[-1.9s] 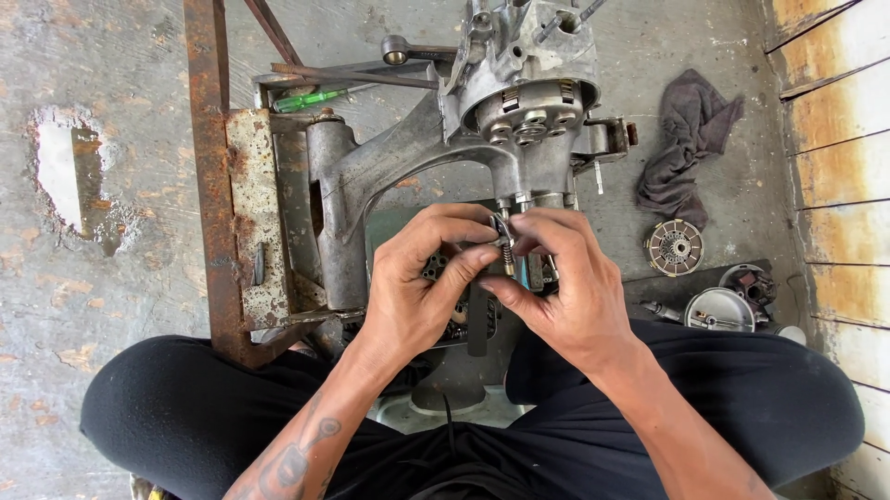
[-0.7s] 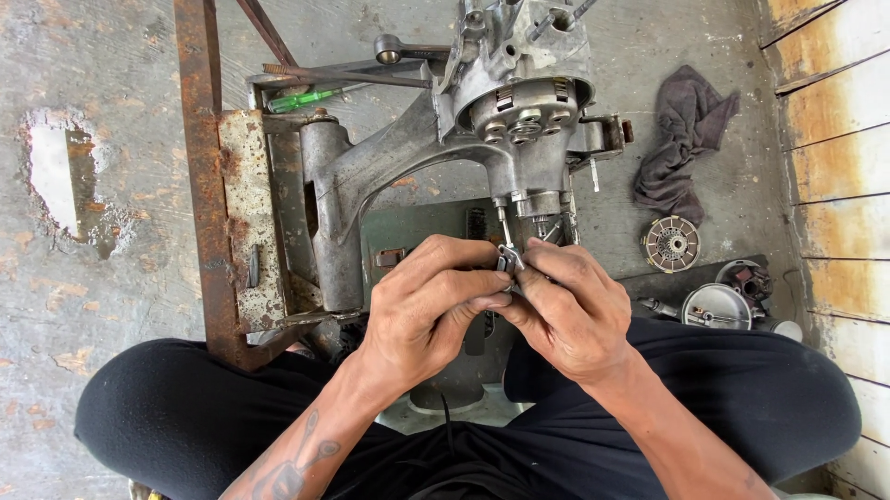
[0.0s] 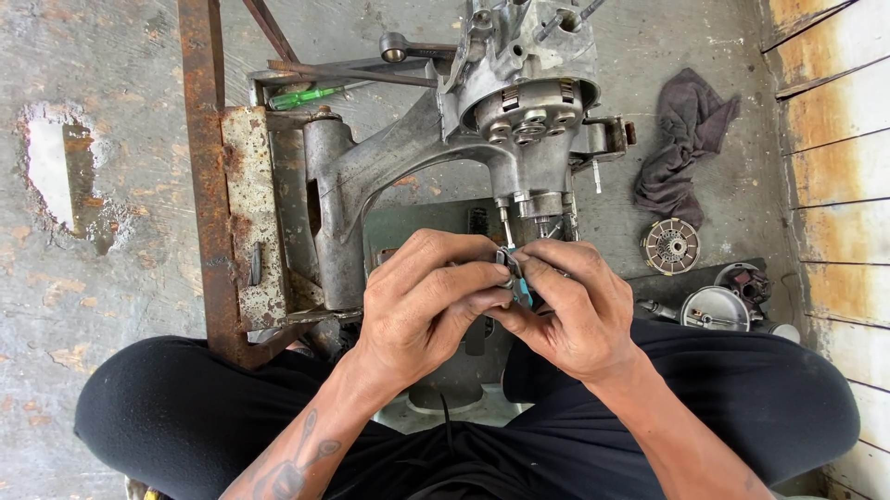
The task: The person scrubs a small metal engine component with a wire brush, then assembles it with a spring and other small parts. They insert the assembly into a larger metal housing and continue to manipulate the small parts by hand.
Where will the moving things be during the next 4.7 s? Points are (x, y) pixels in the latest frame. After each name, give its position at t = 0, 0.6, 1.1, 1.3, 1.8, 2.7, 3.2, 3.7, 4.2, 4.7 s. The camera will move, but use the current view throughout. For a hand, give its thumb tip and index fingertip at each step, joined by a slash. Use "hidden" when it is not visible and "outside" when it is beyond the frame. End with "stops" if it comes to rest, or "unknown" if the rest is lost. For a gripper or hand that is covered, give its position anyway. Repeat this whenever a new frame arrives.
small metal plunger assembly with spring: (509, 264) (513, 263) (509, 264) (505, 266) (500, 262) (496, 256) (499, 258) (502, 260) (495, 246) (498, 250)
left hand: (501, 283)/(513, 267) (492, 275)/(511, 271) (491, 276)/(511, 269) (490, 270)/(506, 268) (496, 265)/(509, 263) (483, 248)/(498, 245) (485, 256)/(501, 256) (488, 262)/(503, 262) (480, 246)/(491, 238) (485, 245)/(496, 234)
right hand: (497, 287)/(517, 255) (498, 285)/(515, 266) (500, 283)/(515, 261) (498, 283)/(515, 259) (488, 286)/(510, 255) (477, 282)/(503, 244) (480, 285)/(504, 259) (480, 286)/(508, 262) (489, 282)/(527, 204) (474, 291)/(518, 241)

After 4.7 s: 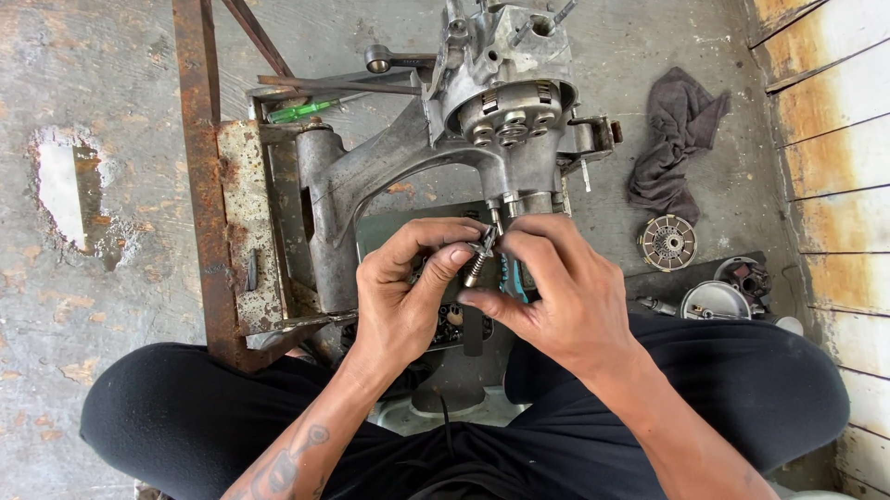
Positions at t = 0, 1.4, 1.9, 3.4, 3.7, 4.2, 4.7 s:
small metal plunger assembly with spring: (483, 251) (482, 244) (488, 239) (483, 247) (487, 235) (483, 241) (489, 233)
left hand: (469, 247)/(480, 236) (465, 238)/(473, 233) (478, 245)/(482, 232) (473, 246)/(484, 213) (465, 243)/(482, 210) (462, 237)/(479, 250) (474, 236)/(479, 241)
right hand: (461, 292)/(501, 242) (463, 286)/(496, 237) (482, 273)/(494, 243) (479, 275)/(490, 271) (492, 258)/(498, 259) (506, 246)/(486, 242) (500, 236)/(487, 201)

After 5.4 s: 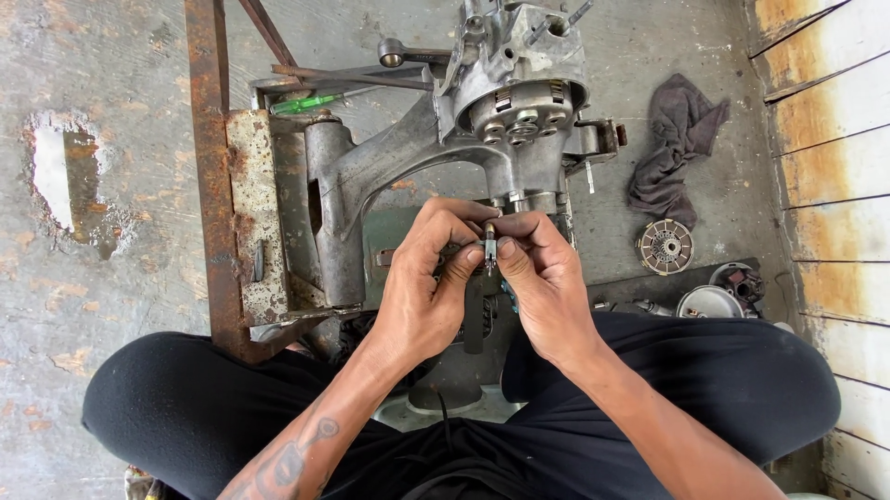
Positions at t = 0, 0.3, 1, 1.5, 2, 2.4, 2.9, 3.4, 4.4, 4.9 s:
small metal plunger assembly with spring: (491, 246) (490, 247) (474, 227) (491, 240) (477, 236) (481, 229) (473, 249) (488, 231) (486, 234) (494, 227)
left hand: (473, 238)/(475, 258) (473, 238)/(475, 258) (457, 223)/(466, 237) (474, 236)/(480, 249) (458, 230)/(470, 253) (470, 233)/(493, 224) (466, 234)/(481, 234) (469, 233)/(489, 224) (487, 248)/(481, 209) (484, 242)/(492, 213)
right hand: (503, 242)/(495, 232) (502, 242)/(494, 235) (483, 257)/(504, 198) (488, 250)/(494, 233) (478, 255)/(492, 239) (479, 250)/(491, 246) (474, 263)/(480, 262) (496, 252)/(499, 258) (495, 260)/(496, 269) (486, 256)/(502, 258)

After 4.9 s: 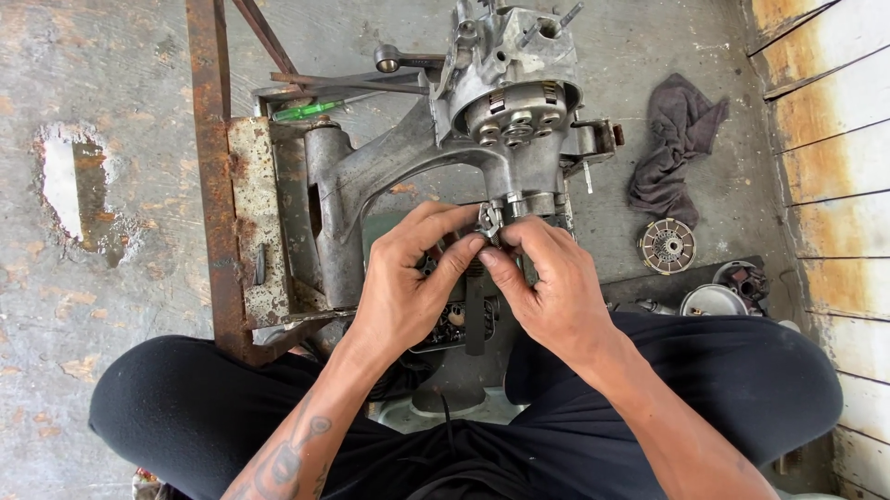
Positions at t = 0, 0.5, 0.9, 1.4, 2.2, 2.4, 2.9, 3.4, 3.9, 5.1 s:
small metal plunger assembly with spring: (489, 224) (486, 237) (493, 243) (491, 251) (485, 237) (483, 237) (489, 236) (490, 233) stops
left hand: (479, 238)/(487, 209) (472, 238)/(475, 226) (479, 243)/(489, 241) (473, 242)/(483, 237) (483, 241)/(481, 215) (487, 243)/(483, 206) (479, 246)/(482, 225) (470, 239)/(482, 223) (475, 235)/(482, 213) (482, 240)/(487, 204)
right hand: (482, 252)/(498, 254) (471, 264)/(495, 226) (474, 270)/(501, 242) (472, 281)/(511, 238) (500, 246)/(492, 250) (514, 236)/(497, 250) (523, 230)/(504, 264) (524, 231)/(503, 239) (503, 240)/(499, 233) (504, 229)/(492, 224)

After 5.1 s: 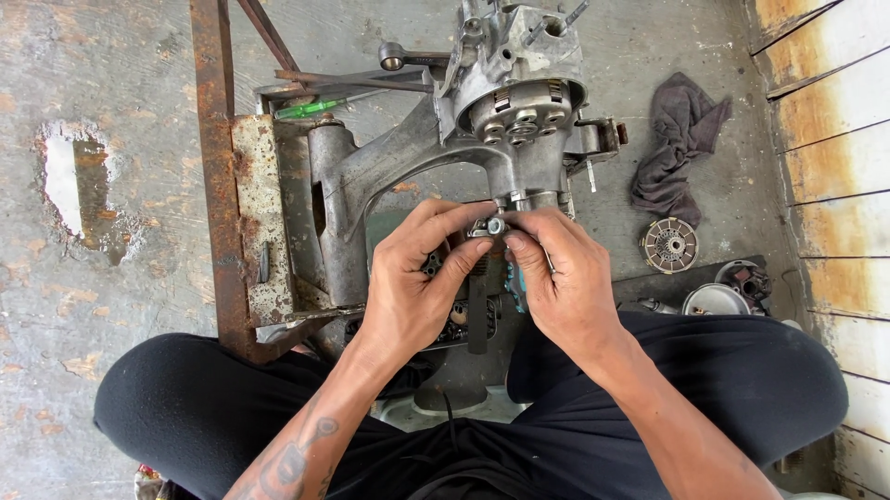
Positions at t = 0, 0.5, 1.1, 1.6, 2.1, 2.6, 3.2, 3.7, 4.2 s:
left hand: (487, 238)/(492, 202) (493, 248)/(501, 216) (486, 241)/(502, 210) (493, 249)/(505, 210) (486, 239)/(491, 225) (490, 244)/(480, 239) (481, 241)/(479, 237) (480, 244)/(475, 224) (459, 286)/(425, 246)
right hand: (509, 227)/(497, 222) (500, 240)/(504, 228) (526, 223)/(508, 232) (517, 235)/(507, 221) (520, 235)/(507, 218) (508, 237)/(510, 225) (500, 244)/(500, 223) (503, 241)/(505, 232) (509, 246)/(513, 242)

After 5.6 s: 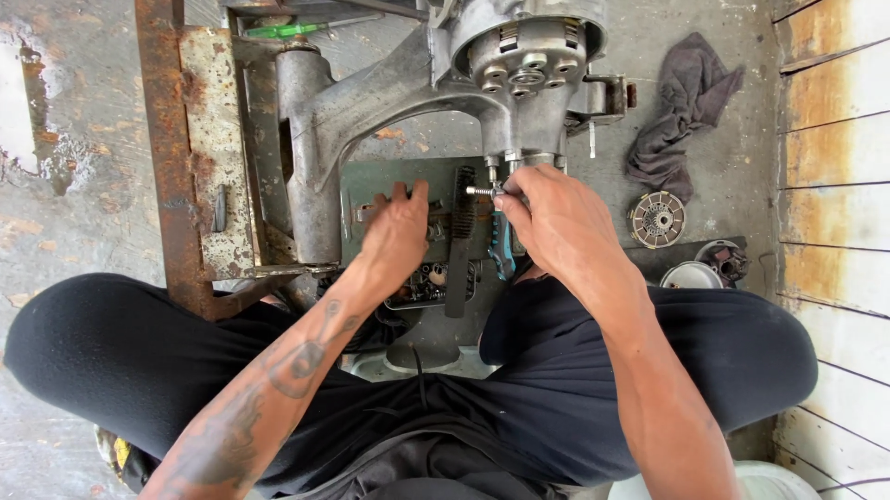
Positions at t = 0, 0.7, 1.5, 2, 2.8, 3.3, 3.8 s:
small metal plunger assembly with spring: (489, 192) (525, 185) (535, 176) (530, 179) (519, 179) stops
grey metal carburetor housing: (426, 222) (462, 223) (464, 223) (462, 224) (468, 218) (474, 224) (473, 224)
left hand: (415, 239)/(416, 190) (469, 263)/(485, 165) (485, 271)/(483, 171) (485, 274)/(482, 178) (490, 262)/(491, 162) (495, 277)/(495, 172) (497, 278)/(492, 173)
right hand: (505, 202)/(512, 197) (544, 186)/(569, 172) (560, 182)/(570, 157) (550, 188)/(552, 169) (537, 186)/(531, 175) (543, 192)/(522, 154) (516, 211)/(525, 155)

